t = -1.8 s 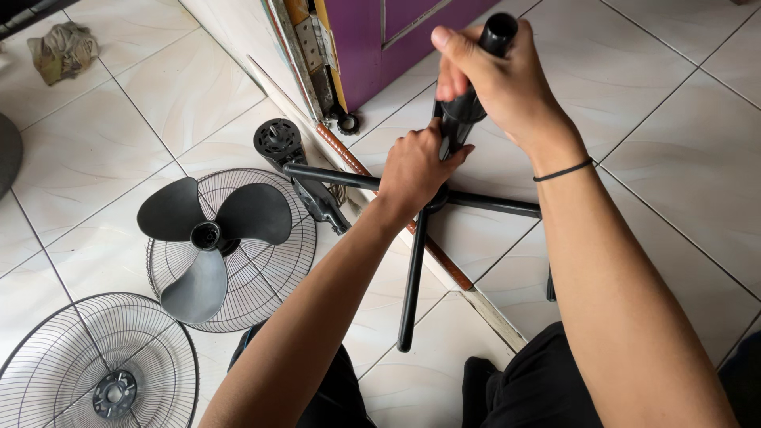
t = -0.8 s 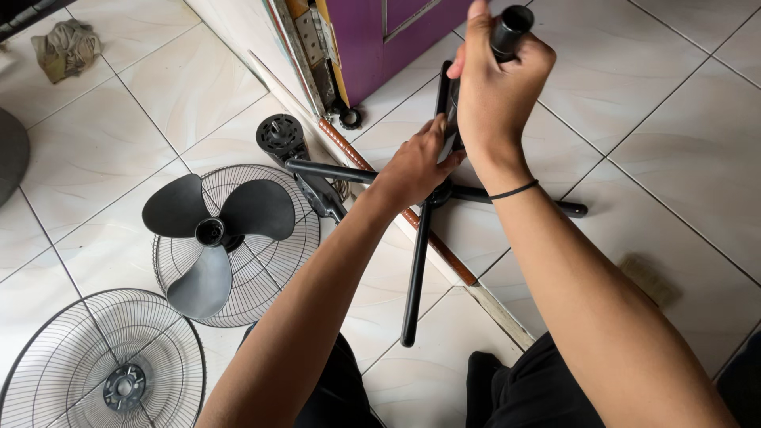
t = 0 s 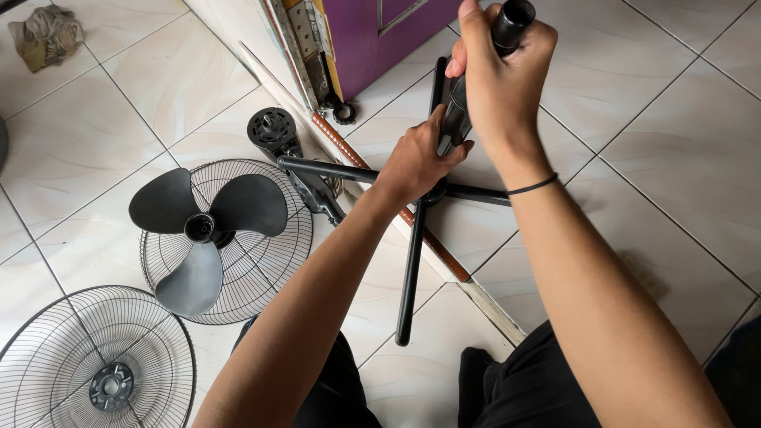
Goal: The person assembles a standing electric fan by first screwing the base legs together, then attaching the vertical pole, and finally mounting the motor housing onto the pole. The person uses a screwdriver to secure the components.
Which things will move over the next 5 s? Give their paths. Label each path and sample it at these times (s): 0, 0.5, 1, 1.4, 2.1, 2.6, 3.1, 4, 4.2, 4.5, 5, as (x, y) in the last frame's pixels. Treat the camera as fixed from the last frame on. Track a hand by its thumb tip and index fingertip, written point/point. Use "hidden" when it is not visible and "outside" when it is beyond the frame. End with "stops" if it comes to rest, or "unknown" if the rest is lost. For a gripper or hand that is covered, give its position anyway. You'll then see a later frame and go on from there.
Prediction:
left hand: (471, 146)/(447, 128) (470, 151)/(451, 136) (476, 151)/(443, 150) (469, 143)/(447, 116) (473, 149)/(451, 136) (483, 147)/(448, 128) (475, 141)/(453, 99) (469, 150)/(437, 139) (468, 153)/(444, 141) (465, 158)/(445, 125) (473, 158)/(447, 145)
right hand: (465, 3)/(466, 54) outside/(467, 66) (456, 17)/(453, 42) outside/(467, 45) (449, 17)/(467, 79) (457, 10)/(466, 49) outside/(463, 49) outside/(483, 37) outside/(483, 52) (468, 2)/(468, 60) (453, 6)/(459, 53)

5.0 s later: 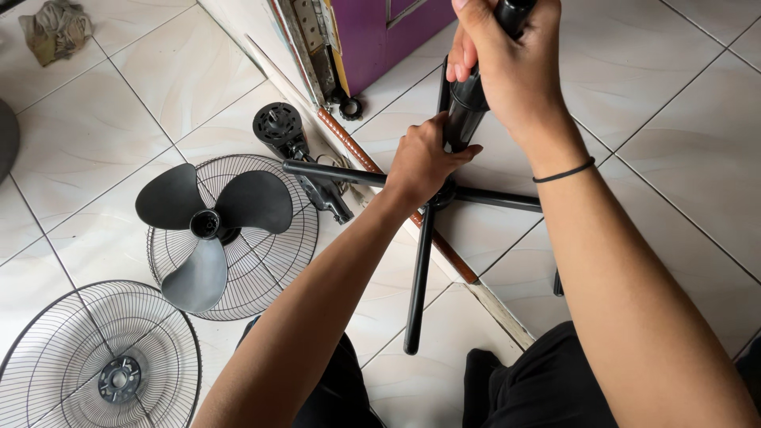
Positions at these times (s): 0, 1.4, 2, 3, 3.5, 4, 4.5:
black fan pole: (470, 97) (479, 79) (473, 78) (453, 89) (461, 77) (458, 80) (466, 78)
black cross-shaped fan base: (438, 191) (436, 183) (437, 180) (423, 181) (415, 184) (426, 179) (428, 180)
left hand: (478, 151)/(451, 138) (484, 146)/(449, 135) (482, 146)/(446, 131) (464, 134)/(426, 101) (464, 136)/(432, 112) (468, 135)/(441, 112) (470, 136)/(443, 119)
right hand: outside/(466, 41) outside/(491, 30) outside/(490, 35) outside/(455, 47) (455, 0)/(451, 44) outside/(460, 32) outside/(474, 32)

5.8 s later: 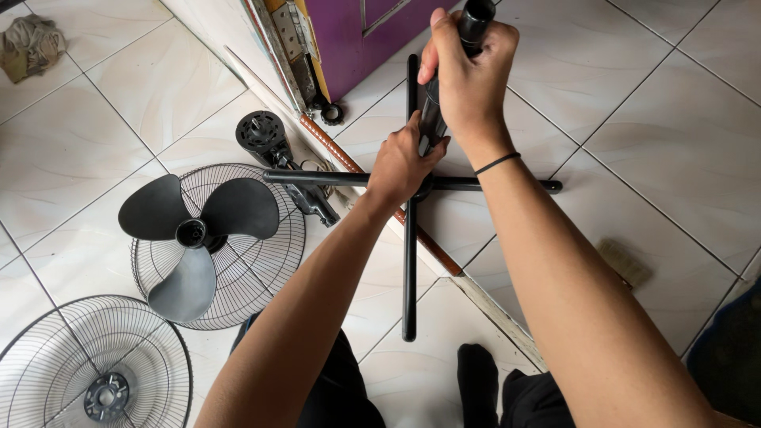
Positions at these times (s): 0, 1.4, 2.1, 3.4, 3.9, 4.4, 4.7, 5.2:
black fan pole: (434, 105) (437, 97) (437, 102) (439, 96) (438, 93) (442, 94) (453, 85) (447, 87)
left hand: (447, 141)/(423, 126) (442, 147)/(433, 109) (446, 145)/(421, 106) (457, 140)/(420, 116) (458, 140)/(421, 109) (454, 140)/(431, 113) (462, 142)/(431, 126) (463, 143)/(426, 110)
right hand: (437, 10)/(433, 63) (436, 4)/(432, 58) (438, 6)/(433, 58) (421, 29)/(423, 72) (428, 9)/(432, 19) (448, 3)/(443, 55) (442, 13)/(424, 36) outside/(447, 37)

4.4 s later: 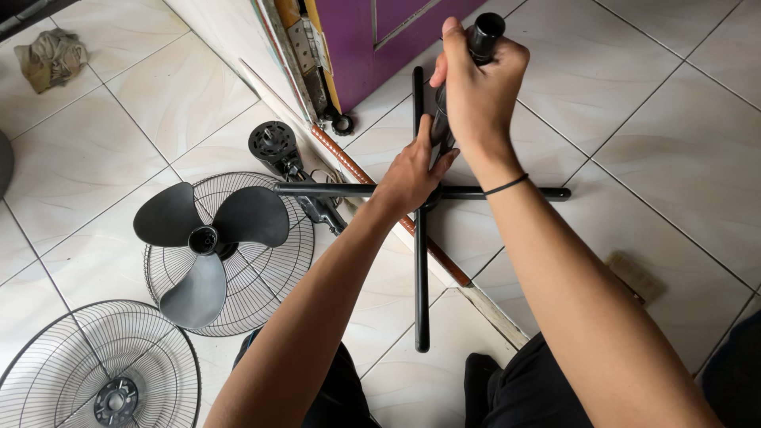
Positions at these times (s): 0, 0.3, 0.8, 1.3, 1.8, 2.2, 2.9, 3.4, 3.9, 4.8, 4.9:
black fan pole: (444, 107) (454, 98) (449, 101) (442, 103) (450, 105) (450, 91) (443, 106) (456, 92) (448, 100) (452, 93) (456, 95)
left hand: (456, 151)/(433, 125) (464, 154)/(433, 138) (465, 154)/(429, 121) (457, 153)/(441, 132) (458, 154)/(434, 142) (460, 154)/(436, 135) (454, 150)/(434, 137) (462, 155)/(440, 134) (463, 144)/(447, 116) (466, 143)/(437, 120) (470, 144)/(437, 140)
right hand: (447, 21)/(443, 71) (442, 31)/(424, 53) (447, 18)/(447, 53) (456, 7)/(447, 60) (440, 16)/(446, 71) (454, 19)/(465, 53) (459, 11)/(451, 64) (450, 23)/(449, 54) outside/(464, 50) (445, 18)/(445, 36) (447, 15)/(447, 28)

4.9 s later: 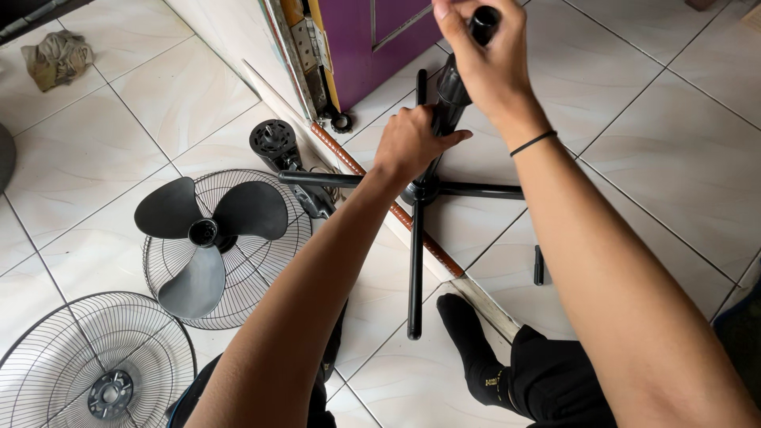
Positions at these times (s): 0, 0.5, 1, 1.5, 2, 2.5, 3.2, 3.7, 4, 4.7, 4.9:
left hand: (465, 140)/(434, 137) (464, 134)/(430, 99) (453, 136)/(431, 86) (459, 139)/(426, 117) (460, 135)/(424, 120) (459, 137)/(427, 112) (461, 143)/(422, 119) (454, 140)/(426, 114) (460, 147)/(430, 141) (459, 143)/(432, 133) (457, 143)/(434, 119)
right hand: (444, 12)/(444, 25) (442, 2)/(438, 44) outside/(447, 50) (436, 11)/(438, 42) (429, 4)/(434, 22) (438, 9)/(437, 39) (443, 5)/(443, 23) (442, 8)/(438, 58) (436, 24)/(424, 50) (430, 20)/(445, 68) (449, 0)/(450, 57)

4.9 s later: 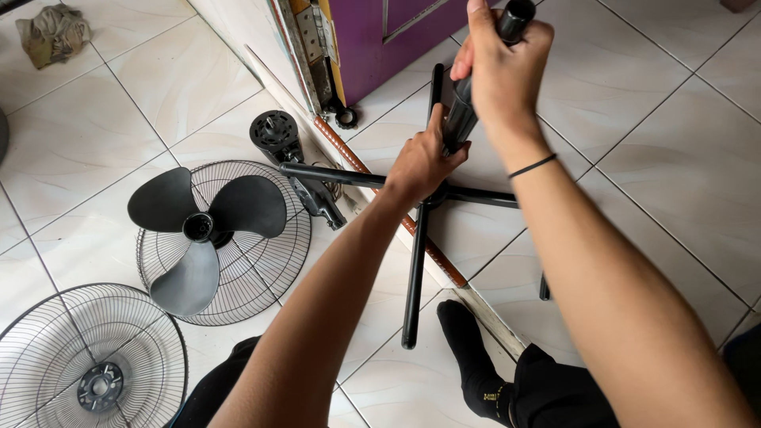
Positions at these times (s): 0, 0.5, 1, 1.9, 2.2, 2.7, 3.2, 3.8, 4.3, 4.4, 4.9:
black fan pole: (464, 97) (464, 98) (462, 103) (459, 107) (466, 98) (462, 99) (473, 80) (481, 72) (475, 66) (473, 65) (474, 76)
black cross-shaped fan base: (429, 190) (427, 193) (430, 191) (429, 191) (429, 192) (430, 189) (432, 178) (440, 171) (434, 169) stops
left hand: (468, 148)/(445, 122) (465, 157)/(438, 149) (464, 159)/(440, 149) (460, 162)/(444, 152) (465, 160)/(442, 142) (463, 161)/(445, 144) (469, 142)/(451, 128) (474, 133)/(458, 125) (418, 91)/(414, 80) (386, 90)/(387, 78) (281, 155)/(282, 150)
right hand: outside/(468, 60) (455, 11)/(469, 73) (471, 2)/(475, 60) (466, 18)/(460, 72) (462, 20)/(456, 74) (473, 21)/(471, 57) outside/(478, 31) outside/(482, 33) (504, 9)/outside (493, 26)/outside (356, 151)/(356, 133)

